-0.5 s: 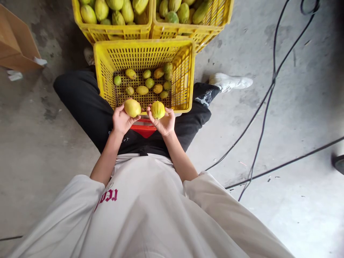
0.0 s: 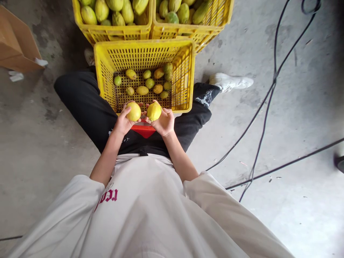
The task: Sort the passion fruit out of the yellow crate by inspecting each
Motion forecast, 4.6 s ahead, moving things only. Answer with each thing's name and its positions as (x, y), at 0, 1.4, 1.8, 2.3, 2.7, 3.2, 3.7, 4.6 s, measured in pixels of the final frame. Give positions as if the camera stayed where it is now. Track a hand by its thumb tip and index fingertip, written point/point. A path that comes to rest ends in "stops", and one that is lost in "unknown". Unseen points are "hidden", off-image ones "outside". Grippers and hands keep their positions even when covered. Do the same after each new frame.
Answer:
smooth yellow passion fruit: (133, 112) (134, 113) (134, 110) (122, 109) (125, 110) outside hidden hidden
ridged yellow passion fruit: (154, 111) (158, 112) (155, 110) (158, 79) (158, 41) outside stops
left hand: (130, 103)/(134, 99) (131, 101)/(134, 100) (128, 103)/(133, 97) (114, 104)/(122, 105) (120, 103)/(124, 108) (102, 16)/outside (129, 100)/(130, 97) (132, 77)/(137, 75)
right hand: (161, 105)/(155, 100) (157, 109)/(157, 99) (160, 106)/(157, 98) (164, 62)/(160, 65) (148, 82)/(149, 86) (148, 116)/(151, 114) (152, 118)/(149, 117) (143, 98)/(140, 91)

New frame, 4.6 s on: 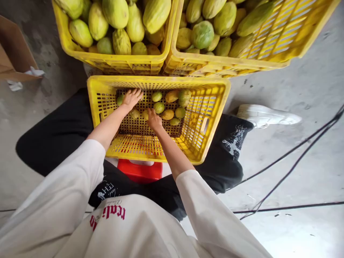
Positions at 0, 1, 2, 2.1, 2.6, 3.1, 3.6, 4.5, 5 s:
mottled yellow-green passion fruit: (137, 95) (138, 130) (123, 175) (124, 169) (117, 181) (119, 168) (120, 167) (123, 161) (121, 161)
wrinkled yellow passion fruit: (148, 114) (159, 148) (149, 182) (149, 182) (150, 181) (155, 172) (147, 173) (149, 168) (152, 165)
left hand: (137, 99)/(144, 92) (145, 131)/(143, 119) (112, 161)/(130, 154) (113, 158)/(130, 148) (117, 178)/(128, 155) (109, 154)/(126, 147) (112, 156)/(125, 144) (117, 148)/(127, 145) (112, 151)/(126, 142)
right hand: (149, 120)/(146, 110) (156, 148)/(151, 133) (161, 167)/(149, 163) (162, 168)/(152, 163) (160, 166)/(150, 157) (166, 156)/(151, 151) (156, 156)/(145, 156) (159, 154)/(147, 152) (162, 151)/(150, 148)

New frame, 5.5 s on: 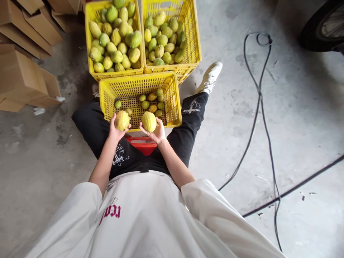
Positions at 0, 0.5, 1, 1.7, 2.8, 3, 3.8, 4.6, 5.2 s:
mottled yellow-green passion fruit: (122, 120) (125, 122) (128, 119) (127, 119) (130, 122) (132, 125) (132, 124) (124, 124) (123, 125)
left hand: (115, 109)/(126, 112) (120, 111)/(130, 113) (121, 113)/(127, 111) (120, 114)/(129, 112) (128, 119)/(132, 116) (131, 122)/(136, 117) (129, 117)/(131, 116) (120, 113)/(126, 117) (121, 114)/(123, 118)

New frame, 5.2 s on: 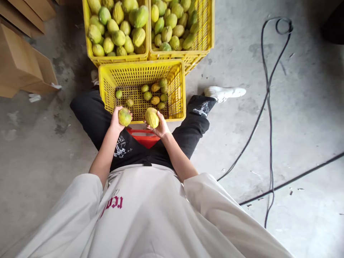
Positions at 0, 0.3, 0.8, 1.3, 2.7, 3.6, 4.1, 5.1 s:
mottled yellow-green passion fruit: (125, 117) (127, 119) (132, 117) (132, 119) (135, 113) (134, 115) (137, 118) (136, 117)
wrinkled yellow passion fruit: (152, 118) (147, 117) (150, 116) (154, 114) (159, 118) (151, 117) stops
left hand: (122, 105)/(124, 109) (126, 107)/(128, 111) (128, 107)/(132, 109) (137, 111)/(136, 113) (131, 106)/(135, 108) (132, 108)/(138, 105) (139, 116)/(140, 111) (133, 109)/(139, 109)
right hand: (155, 109)/(148, 112) (153, 114)/(147, 109) (154, 113)/(149, 111) (157, 109)/(154, 109) (162, 108)/(153, 110) (157, 111)/(149, 110) (155, 111)/(148, 113) (158, 112)/(152, 109)

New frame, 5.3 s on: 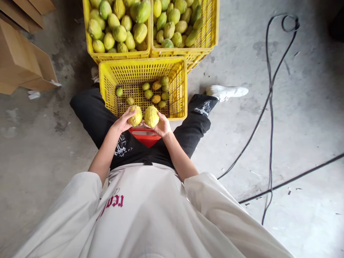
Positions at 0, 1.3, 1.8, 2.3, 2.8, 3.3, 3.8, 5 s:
wrinkled yellow passion fruit: (152, 116) (152, 114) (153, 116) (153, 114) (152, 114) (154, 115) (150, 115) (143, 108)
left hand: (137, 109)/(138, 107) (136, 111)/(135, 107) (131, 105)/(136, 106) (137, 109)/(136, 108) (132, 107)/(136, 107) (138, 109)/(140, 112) (133, 105)/(133, 108) (129, 109)/(128, 111)
right hand: (156, 111)/(152, 109) (157, 110)/(152, 109) (153, 111)/(150, 111) (157, 109)/(150, 109) (158, 112)/(153, 108) (155, 110)/(150, 110) (155, 112)/(150, 110) (141, 99)/(142, 97)

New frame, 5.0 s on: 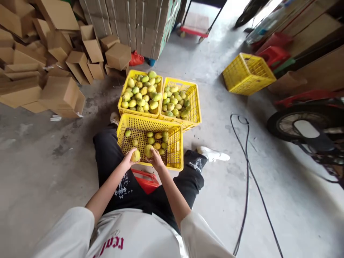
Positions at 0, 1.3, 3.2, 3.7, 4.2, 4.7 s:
small green passion fruit: (127, 133) (127, 133) hidden (131, 137) (134, 133) (137, 155)
small yellow-green passion fruit: (150, 134) hidden (151, 135) (152, 135) (150, 149) (157, 154)
left hand: (137, 149)/(136, 151) (163, 131)/(165, 130) unknown
right hand: (149, 144)/(149, 143) (153, 161)/(153, 164) (152, 137)/(148, 137) (151, 137)/(148, 136) (145, 148)/(147, 148) (157, 145)/(153, 148)

